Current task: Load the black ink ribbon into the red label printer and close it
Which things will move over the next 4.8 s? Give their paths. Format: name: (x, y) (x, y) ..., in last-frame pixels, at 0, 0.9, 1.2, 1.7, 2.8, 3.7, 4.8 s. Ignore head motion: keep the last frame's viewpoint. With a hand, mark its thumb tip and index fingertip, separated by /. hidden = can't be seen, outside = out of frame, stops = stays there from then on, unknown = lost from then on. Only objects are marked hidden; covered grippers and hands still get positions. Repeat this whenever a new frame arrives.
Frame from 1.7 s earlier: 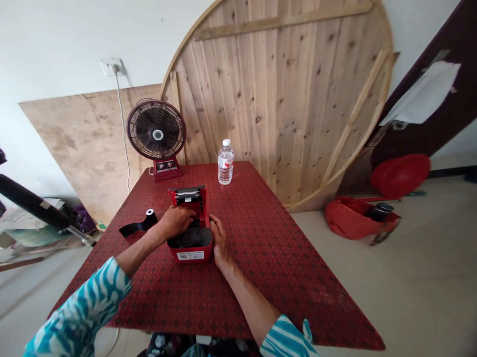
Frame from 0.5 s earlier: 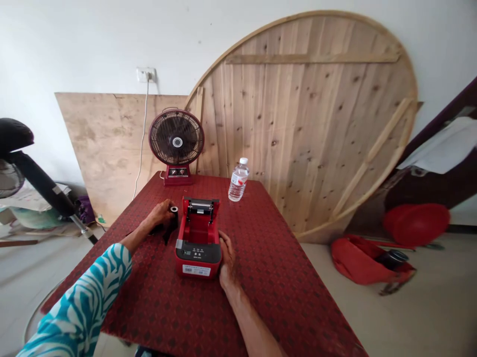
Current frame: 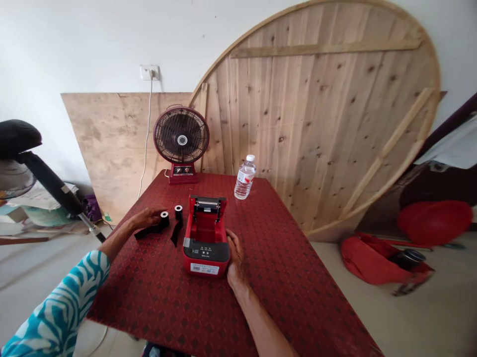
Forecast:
black ink ribbon roll: (164, 219) (172, 233) (171, 232) (151, 231) (197, 256) (206, 230) (209, 235)
left hand: (162, 220)/(167, 214) (175, 240)/(181, 232) (169, 231)/(174, 225) (141, 227)/(151, 224) (192, 250)/(203, 242) (203, 231)/(210, 226) (206, 235)/(204, 240)

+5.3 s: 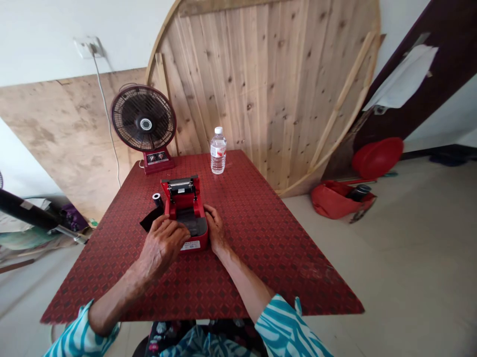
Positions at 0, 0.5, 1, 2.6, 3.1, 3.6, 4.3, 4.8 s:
black ink ribbon roll: (185, 213) (183, 216) hidden (185, 219) (184, 219) (186, 217) (139, 216) (141, 215)
left hand: (186, 233)/(189, 238) (183, 243)/(193, 238) (173, 234)/(173, 220) (169, 227)/(170, 207) (179, 217)/(187, 211) (187, 220)/(193, 217) (142, 215)/(142, 210) (156, 205)/(159, 201)
right hand: (206, 212)/(202, 206) (204, 185)/(197, 190) (201, 205)/(200, 198) (207, 210)/(204, 204) stops

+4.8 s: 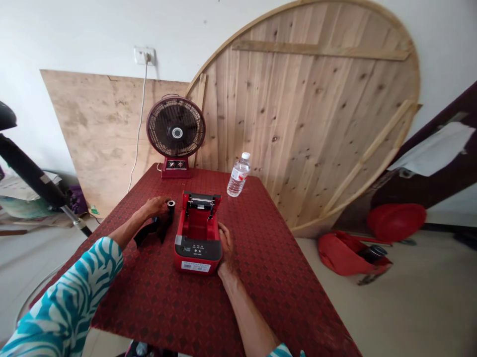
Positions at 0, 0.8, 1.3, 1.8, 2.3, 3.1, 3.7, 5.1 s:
black ink ribbon roll: (171, 210) (200, 228) (197, 226) (201, 231) (202, 233) hidden hidden hidden
left hand: (169, 210)/(172, 206) (202, 232)/(205, 223) (198, 229)/(200, 228) (196, 254)/(197, 238) (198, 256)/(200, 256) (195, 264)/(200, 257) (182, 247)/(187, 233) (180, 239)/(184, 222)

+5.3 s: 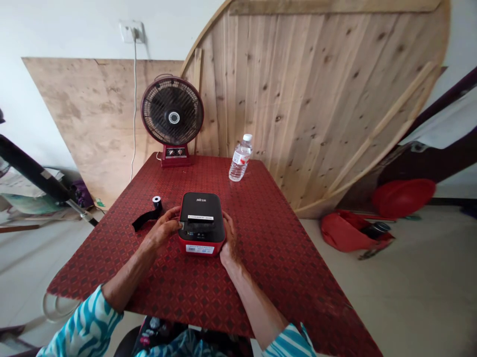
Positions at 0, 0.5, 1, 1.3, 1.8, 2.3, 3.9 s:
black ink ribbon roll: hidden (200, 217) (200, 217) (200, 217) (200, 217) (201, 217) (176, 194)
left hand: (182, 225)/(186, 209) (181, 227)/(185, 210) (182, 224)/(184, 211) (171, 216)/(172, 208) (174, 194)/(172, 186) (203, 214)/(205, 210) (171, 190)/(169, 184)

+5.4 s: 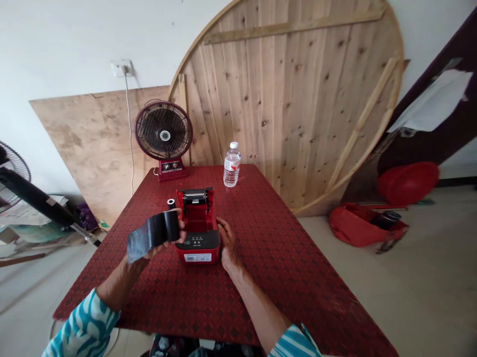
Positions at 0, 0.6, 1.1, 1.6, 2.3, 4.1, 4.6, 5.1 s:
black ink ribbon roll: (171, 226) (192, 265) (203, 278) (168, 235) (197, 225) (197, 230) stops
left hand: (163, 218)/(182, 212) (182, 261)/(204, 254) (196, 273)/(213, 272) (170, 237)/(175, 226) (196, 228)/(202, 223) unknown
right hand: (218, 224)/(215, 219) (228, 226)/(214, 223) (201, 260)/(202, 265) (224, 221)/(218, 219) (220, 231)/(213, 232) stops

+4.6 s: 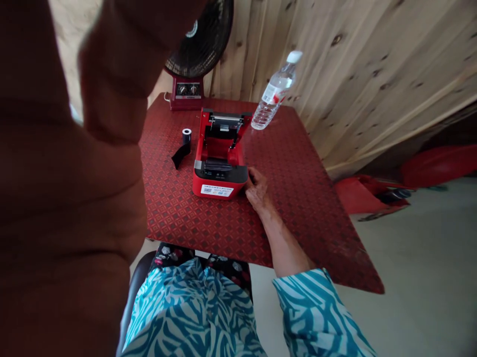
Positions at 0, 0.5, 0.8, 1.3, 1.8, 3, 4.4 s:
red label printer with black lid: (221, 158) (221, 154) (222, 155) (223, 156) (237, 147) (224, 157) (224, 156)
right hand: (241, 171)/(235, 173) (242, 170)/(234, 171) (242, 170)/(233, 168) (241, 169)/(232, 168) (250, 148)/(245, 141) (239, 161)/(240, 141) (245, 161)/(237, 155)

